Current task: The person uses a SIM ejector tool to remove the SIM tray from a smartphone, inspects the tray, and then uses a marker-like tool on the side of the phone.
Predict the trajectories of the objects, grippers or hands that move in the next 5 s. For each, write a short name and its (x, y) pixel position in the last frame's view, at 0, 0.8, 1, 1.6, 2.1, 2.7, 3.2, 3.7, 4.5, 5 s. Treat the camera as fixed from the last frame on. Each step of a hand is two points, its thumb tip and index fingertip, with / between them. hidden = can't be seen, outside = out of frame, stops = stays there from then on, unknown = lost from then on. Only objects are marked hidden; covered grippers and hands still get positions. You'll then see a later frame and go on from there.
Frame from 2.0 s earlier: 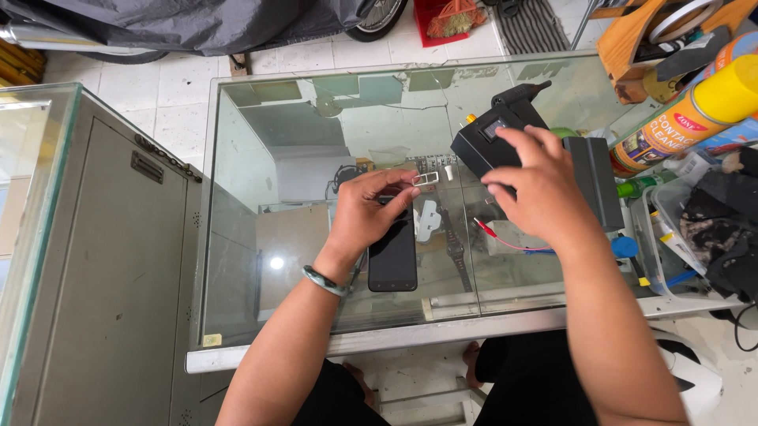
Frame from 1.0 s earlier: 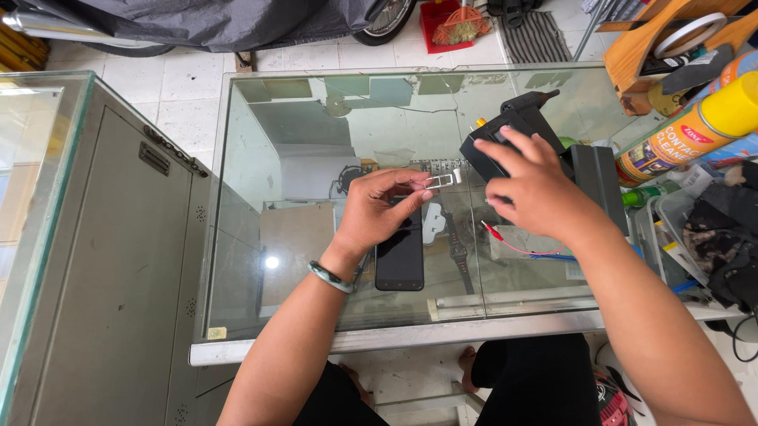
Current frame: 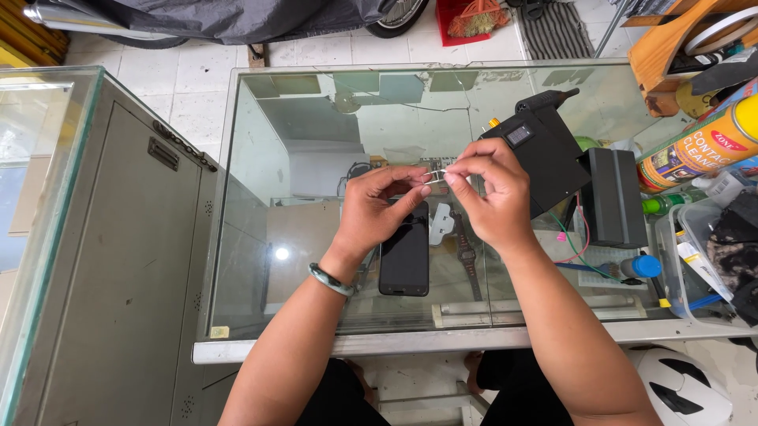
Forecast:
small white and red SIM card: hidden (445, 169) (444, 172) hidden hidden hidden hidden hidden (435, 184) (440, 174)
left hand: (429, 188)/(425, 170) (423, 179)/(421, 162) (419, 177)/(418, 161) (428, 181)/(427, 167) (429, 181)/(428, 168) (421, 176)/(424, 164) stops
right hand: (450, 169)/(451, 167) (452, 167)/(447, 166) (451, 171)/(452, 164) (434, 178)/(436, 174) (440, 175)/(447, 169) (434, 179)/(437, 173) (435, 178)/(438, 172) (435, 180)/(439, 167) (442, 178)/(442, 175) (446, 170)/(445, 170)

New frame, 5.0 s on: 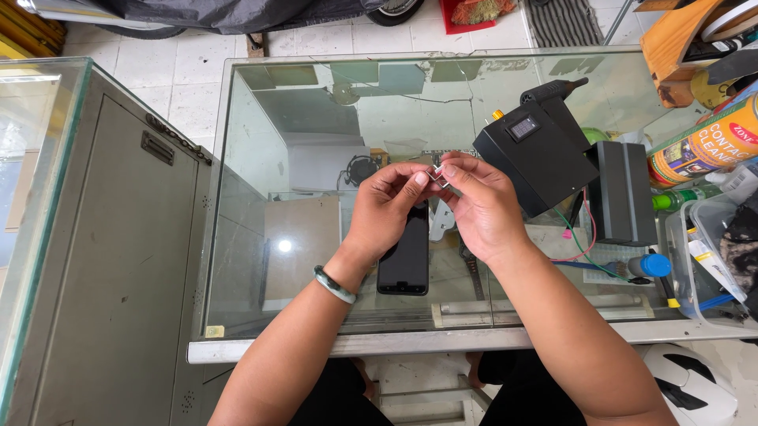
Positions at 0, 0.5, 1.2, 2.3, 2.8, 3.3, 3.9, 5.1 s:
small white and red SIM card: (439, 169) hidden hidden hidden hidden hidden hidden (421, 172)
left hand: (423, 172)/(432, 168) (428, 176)/(436, 172) (426, 175)/(431, 169) (426, 177)/(430, 168) (429, 181)/(431, 172) (430, 181)/(432, 174) (425, 181)/(428, 174) (418, 176)/(414, 164)
right hand: (446, 165)/(445, 164) (439, 170)/(441, 165) (440, 171)/(440, 165) (436, 173)/(437, 172) (439, 176)/(440, 176) (441, 179)/(440, 179) (439, 180)/(438, 178) (435, 180)/(436, 173)

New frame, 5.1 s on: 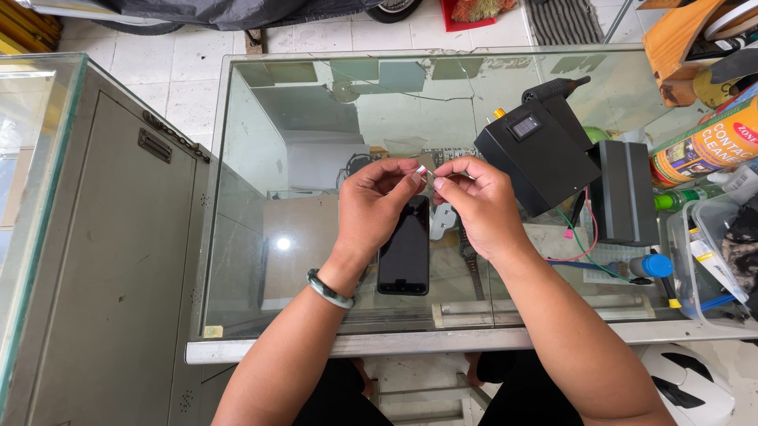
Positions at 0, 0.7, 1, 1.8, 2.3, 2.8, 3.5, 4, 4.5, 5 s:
small white and red SIM card: (422, 170) (418, 172) (422, 176) (434, 173) (441, 170) (459, 162) (444, 166) (432, 173) stops
left hand: (419, 174)/(415, 163) (423, 178)/(420, 169) (423, 184)/(417, 161) (430, 179)/(428, 165) (419, 173)/(424, 156) (408, 171)/(416, 160) (428, 182)/(425, 178) (426, 176)/(423, 172) (429, 179)/(426, 173) (437, 179)/(433, 174)
right hand: (436, 179)/(437, 172) (433, 181)/(433, 178) (433, 180)/(433, 178) (438, 175)/(440, 171) (445, 166)/(446, 162) (463, 163)/(466, 160) (450, 168)/(451, 165) (439, 173)/(439, 173) stops

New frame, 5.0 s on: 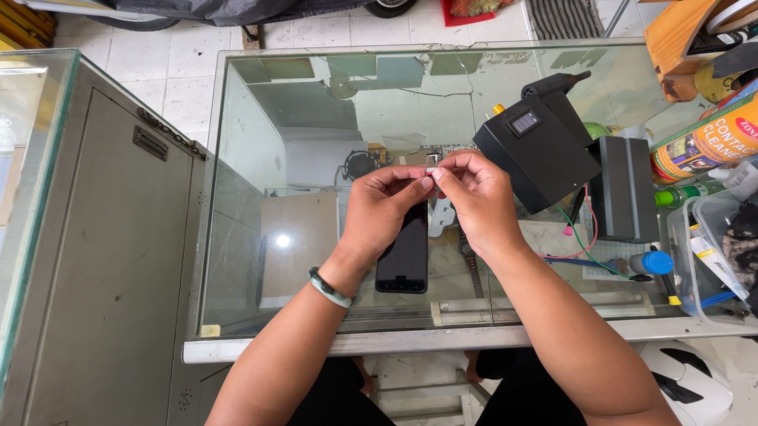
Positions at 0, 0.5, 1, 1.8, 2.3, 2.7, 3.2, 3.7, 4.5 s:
silver SIM tray: (431, 164) (429, 171) (433, 179) (428, 179) (415, 100) (465, 64) (421, 148) (335, 130) (266, 142)
small white and red SIM card: (431, 170) hidden hidden (423, 182) (412, 102) (462, 66) (421, 153) (334, 133) (267, 146)
left hand: (435, 176)/(432, 171) (427, 177)/(426, 173) (421, 183)/(423, 175) (345, 136)/(356, 141) (334, 161)/(342, 165) (339, 163)/(348, 167) (341, 168)/(352, 170) (380, 195)/(379, 205) (390, 202)/(381, 206)
right hand: (436, 169)/(438, 169) (434, 176)/(435, 174) (443, 173)/(440, 173) (449, 174)/(444, 174) (427, 94)/(430, 91) (473, 55)/(475, 56) (425, 133)/(421, 132) (333, 118)/(332, 114) (264, 129)/(263, 129)

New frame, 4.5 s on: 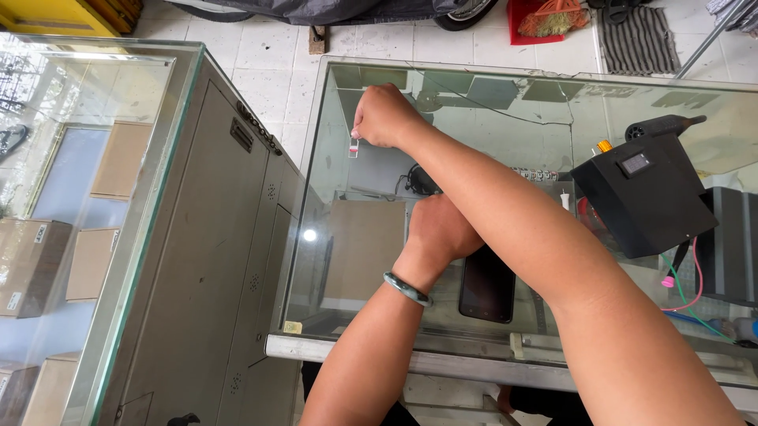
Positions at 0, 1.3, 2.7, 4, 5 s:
clear plastic tub with tape and tools: outside outside outside outside (470, 222)
left hand: (483, 224)/(469, 226) (463, 193)/(471, 205) (440, 198)/(455, 209) (461, 199)/(477, 214) (300, 163)/(312, 152)
right hand: (358, 134)/(357, 134) outside outside outside (477, 293)/(449, 292)

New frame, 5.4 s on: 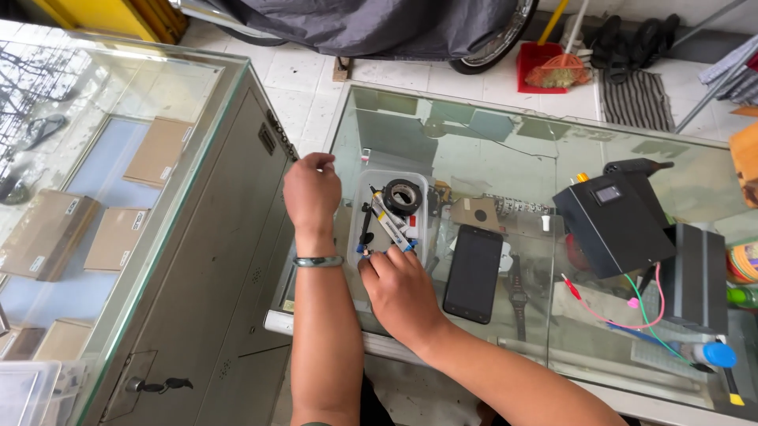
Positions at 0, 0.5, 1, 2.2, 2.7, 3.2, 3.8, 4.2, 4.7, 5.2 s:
clear plastic tub with tape and tools: (394, 217) (396, 228) (396, 228) (398, 227) (400, 223) (397, 222) (398, 205) (400, 194) stops
left hand: (326, 172)/(334, 165) (328, 180)/(339, 176) (332, 178)/(345, 174) (330, 180)/(341, 173) (331, 179)/(342, 171) (336, 173)/(350, 166) (359, 185)/(362, 176) (365, 184)/(367, 179) (520, 273)/(511, 222) (508, 316)/(490, 239)
right hand: (377, 268)/(367, 271) (386, 148)/(380, 146) (388, 159)/(384, 158) (390, 243)/(388, 245) (386, 234)/(391, 237) (424, 263)/(423, 256) (407, 255)/(406, 254) (599, 191)/(590, 186) (553, 208)/(546, 210) (531, 217)/(528, 223)

